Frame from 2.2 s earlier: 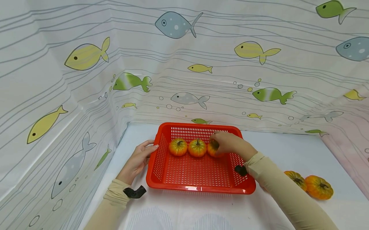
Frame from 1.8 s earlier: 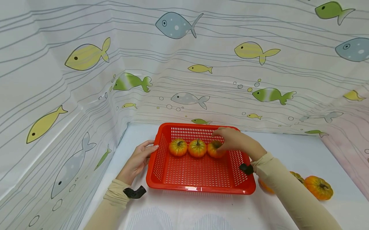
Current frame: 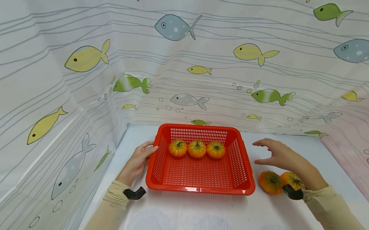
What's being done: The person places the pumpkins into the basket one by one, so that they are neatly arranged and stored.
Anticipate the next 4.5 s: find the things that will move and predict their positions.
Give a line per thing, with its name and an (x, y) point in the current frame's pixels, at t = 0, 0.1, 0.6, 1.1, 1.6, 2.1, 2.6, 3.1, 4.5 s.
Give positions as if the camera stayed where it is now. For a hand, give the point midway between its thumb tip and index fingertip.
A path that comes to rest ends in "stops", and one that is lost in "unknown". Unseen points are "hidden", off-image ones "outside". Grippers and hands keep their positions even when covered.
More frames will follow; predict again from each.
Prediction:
small orange pumpkin: (271, 183) (271, 183) (271, 183) (271, 182) (270, 181) (269, 177) (269, 168) (268, 160) (242, 149)
right hand: (250, 155) (251, 158) (257, 170) (262, 180) (262, 182) (261, 177) (260, 168) (260, 161) (235, 151)

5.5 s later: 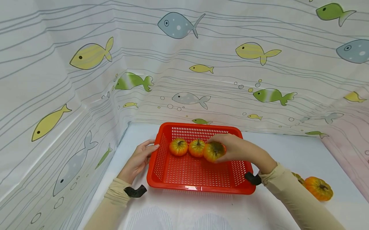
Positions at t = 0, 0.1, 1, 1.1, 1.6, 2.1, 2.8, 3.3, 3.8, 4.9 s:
small orange pumpkin: (214, 151) (213, 152) (188, 161) (186, 163) (179, 167) stops
right hand: (207, 154) (205, 154) (181, 163) (178, 164) (172, 169) (170, 170) (170, 169) (170, 169) (175, 163) (217, 145)

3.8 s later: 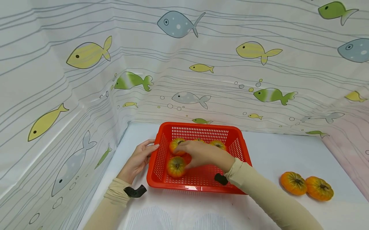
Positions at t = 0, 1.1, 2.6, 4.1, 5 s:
small orange pumpkin: (293, 183) (293, 183) (293, 183) (292, 180) (284, 171)
right hand: (175, 163) (217, 145) (275, 171) (284, 180) (276, 171)

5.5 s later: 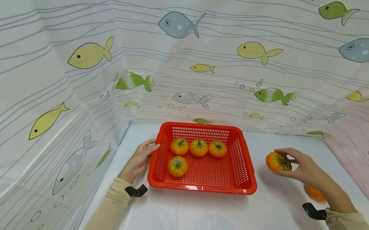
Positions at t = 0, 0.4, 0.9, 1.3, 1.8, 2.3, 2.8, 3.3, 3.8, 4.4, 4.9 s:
small orange pumpkin: (278, 164) (270, 157) (257, 152) (244, 150) (232, 152) (220, 157) (207, 161) (199, 167) (196, 168) stops
right hand: (272, 163) (263, 157) (249, 154) (237, 153) (224, 156) (212, 159) (199, 164) (192, 170) stops

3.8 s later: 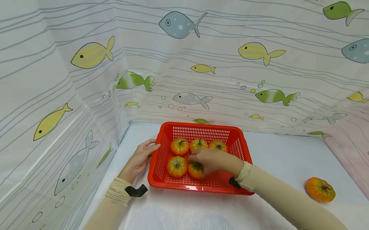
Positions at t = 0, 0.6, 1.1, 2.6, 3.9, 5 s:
right hand: (190, 172) (189, 172) (190, 171) (214, 155) (264, 156) (298, 176)

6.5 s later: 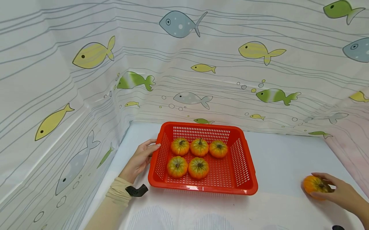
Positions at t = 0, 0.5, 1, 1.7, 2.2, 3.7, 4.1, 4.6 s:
small orange pumpkin: (317, 187) (305, 179) (290, 170) (273, 159) (255, 153) (218, 165) (218, 169) (217, 170)
right hand: (309, 182) (298, 176) (283, 171) (265, 160) (248, 154) (213, 168) (210, 170) (210, 172)

